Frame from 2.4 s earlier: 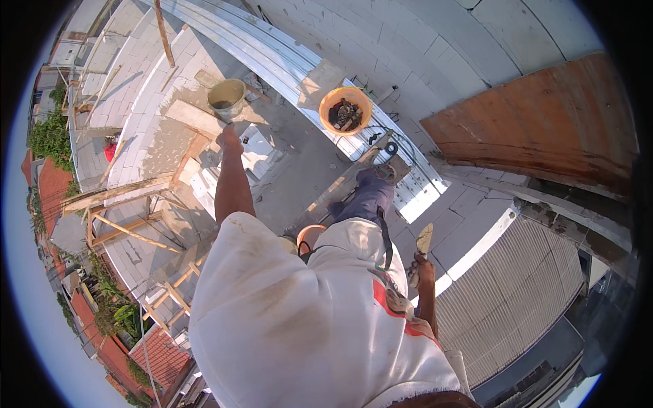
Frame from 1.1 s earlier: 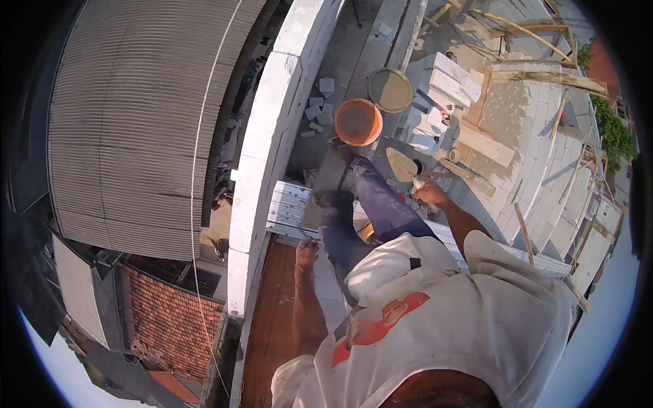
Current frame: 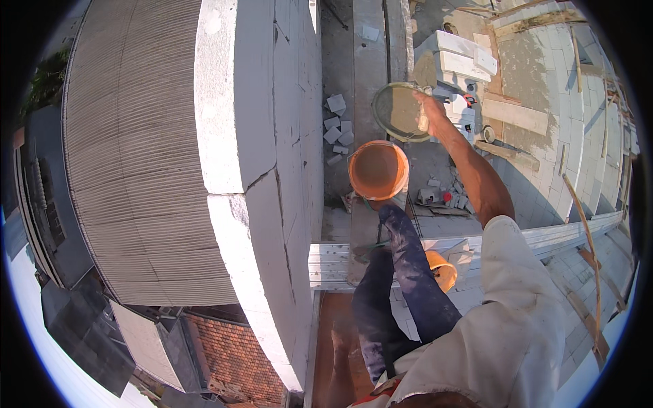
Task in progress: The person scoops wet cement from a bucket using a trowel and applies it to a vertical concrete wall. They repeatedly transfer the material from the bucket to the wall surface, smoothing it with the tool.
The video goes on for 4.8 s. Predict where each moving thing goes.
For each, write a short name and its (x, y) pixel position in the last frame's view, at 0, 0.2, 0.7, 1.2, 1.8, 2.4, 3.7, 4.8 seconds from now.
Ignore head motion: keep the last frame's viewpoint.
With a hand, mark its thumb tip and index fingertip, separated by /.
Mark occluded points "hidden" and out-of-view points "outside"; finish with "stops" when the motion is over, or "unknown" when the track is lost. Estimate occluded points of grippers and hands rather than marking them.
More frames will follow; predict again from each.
metal trowel with wooden handle: (424, 87) (437, 103) (377, 284) outside outside (334, 398) outside outside
green bucket of wet cement: (402, 111) (409, 126) (362, 282) (353, 358) (384, 373) (375, 346) (375, 344) (369, 351)
left hand: (351, 321)/(349, 320) (359, 309)/(354, 303) (416, 291)/(376, 290) (374, 361)/(384, 347) (413, 366)/(409, 363) (406, 371)/(406, 362) (407, 367)/(406, 359) (400, 374)/(399, 365)
right hand: (413, 91)/(415, 100) (422, 122)/(427, 126) (377, 300)/(381, 294) outside outside (324, 403)/(316, 400) outside outside

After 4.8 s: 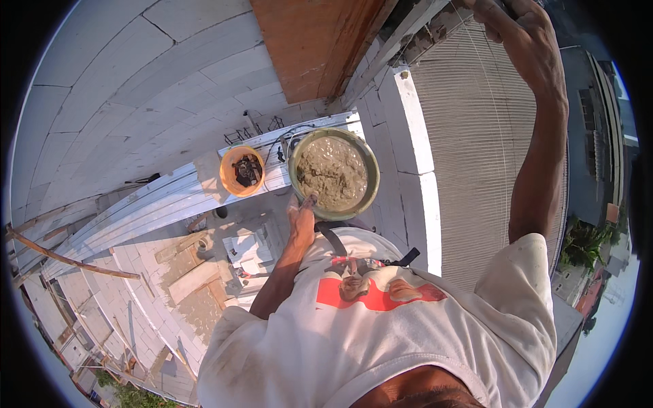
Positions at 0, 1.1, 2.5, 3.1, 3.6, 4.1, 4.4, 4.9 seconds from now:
metal trowel with wooden handle: (471, 3) (360, 188) hidden (395, 167) (374, 205) (369, 209) (371, 202) (381, 107)
green bucket of wet cement: (334, 173) (337, 177) (326, 179) (343, 179) (348, 184) (348, 182) stops
left hand: (314, 195)/(310, 189) (321, 195)/(316, 192) (307, 199)/(302, 192) (323, 195)/(317, 187) (327, 200)/(323, 193) (330, 195)/(324, 191) (326, 194)/(321, 191) (325, 191)/(312, 183)
right hand: (459, 4)/(464, 3) (361, 195)/(361, 187) unknown

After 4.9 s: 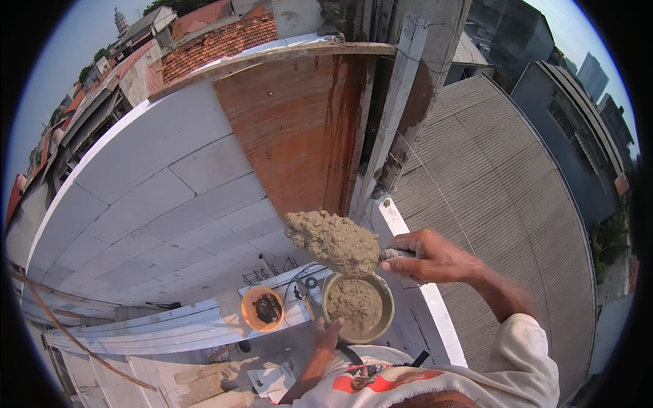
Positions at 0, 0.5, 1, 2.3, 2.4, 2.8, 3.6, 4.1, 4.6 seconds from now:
metal trowel with wooden handle: (359, 251) (411, 5) (382, 264) (380, 316) (382, 309) (351, 237) (386, 202) (381, 290) (372, 297)
green bucket of wet cement: (358, 306) (358, 306) (355, 307) (355, 309) (354, 308) (357, 304) (352, 300) (362, 287) (357, 281)
left hand: (339, 319)/(327, 314) (342, 322)/(335, 318) (340, 323)/(335, 315) (340, 322)/(336, 320) (339, 322)/(334, 321) (337, 319)/(328, 313) (334, 309)/(332, 301) (346, 295)/(345, 285) (338, 288)/(335, 277)
right hand: (386, 267)/(395, 267) outside/(370, 15) (404, 277)/(408, 270) (388, 322)/(388, 313) (390, 319)/(391, 310) (378, 251)/(383, 248) (408, 234)/(413, 225) (391, 293)/(391, 284) (375, 304)/(373, 295)

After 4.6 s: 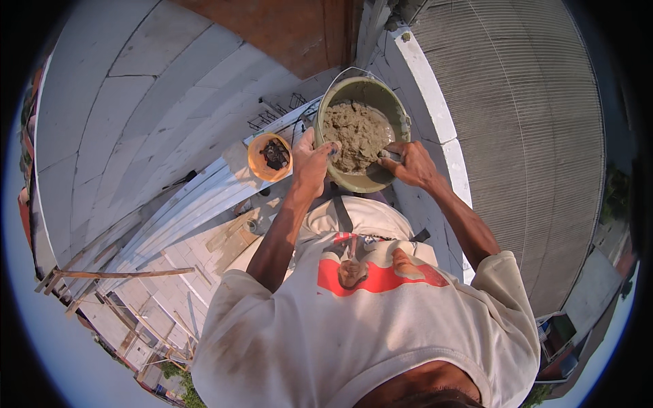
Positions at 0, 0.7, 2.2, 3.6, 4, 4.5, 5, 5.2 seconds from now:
metal trowel with wooden handle: (383, 152) (290, 23) (382, 134) hidden outside (381, 116) (359, 133) (349, 126)
green bucket of wet cement: (362, 134) (319, 126) (355, 98) (310, 130) (321, 121) (344, 101) (341, 90) (328, 91)
left hand: (338, 143)/(334, 128) (295, 141)/(287, 127) (321, 90)/(310, 98) (270, 143)/(273, 135) (286, 131)/(287, 127) (318, 99)/(306, 105) (299, 90)/(291, 93) (286, 98)/(276, 98)
right hand: (385, 162)/(384, 149) (364, 46)/(380, 33) (388, 143)/(388, 132) unknown

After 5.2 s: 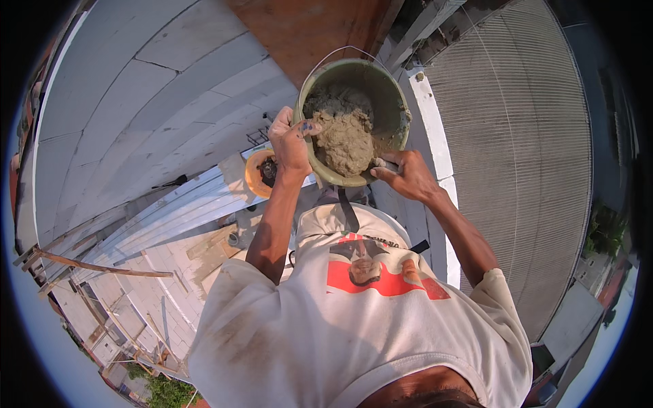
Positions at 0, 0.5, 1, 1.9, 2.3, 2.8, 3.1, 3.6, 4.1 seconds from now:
metal trowel with wooden handle: (363, 156) outside outside (378, 160) (366, 157) (342, 93) hidden (402, 83) (375, 117)
green bucket of wet cement: (352, 121) (314, 136) (325, 145) (376, 132) (359, 122) (322, 142) (304, 152) (340, 138) (372, 124)
left hand: (312, 122)/(302, 120) (274, 147)/(277, 139) (288, 152)/(288, 144) (339, 128)/(331, 129) (313, 124)/(304, 125) (280, 145)/(279, 136) (273, 154)/(279, 150) (301, 139)/(299, 143) (327, 114)/(320, 118)
right hand: (376, 174)/(381, 163) (401, 14)/(407, 35) outside (389, 172)/(387, 157) (379, 174)/(379, 160) (391, 122)/(393, 109) unknown

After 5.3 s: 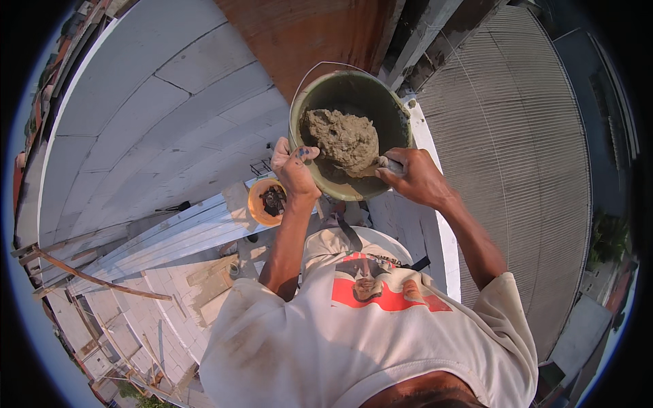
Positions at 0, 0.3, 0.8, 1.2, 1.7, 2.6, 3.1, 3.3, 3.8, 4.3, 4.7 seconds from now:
metal trowel with wooden handle: (363, 153) (329, 79) hidden (390, 138) (395, 131) (359, 159) (320, 24) hidden (385, 126) (380, 133) (406, 116)
green bucket of wet cement: (350, 135) (321, 156) (323, 164) (348, 149) (367, 134) (363, 127) (311, 147) (308, 159) (343, 141) (375, 123) (374, 120)
left hand: (308, 153)/(301, 147) (286, 170)/(284, 159) (285, 175)/(287, 170) (313, 148)/(310, 152) (335, 139)/(328, 143) (322, 145)/(313, 143) (279, 164)/(276, 160) (281, 173)/(276, 168) (305, 145)/(298, 147) (337, 120)/(324, 122) (345, 128)/(335, 129)
right hand: (381, 176)/(384, 169) (386, 97)/(394, 101) unknown

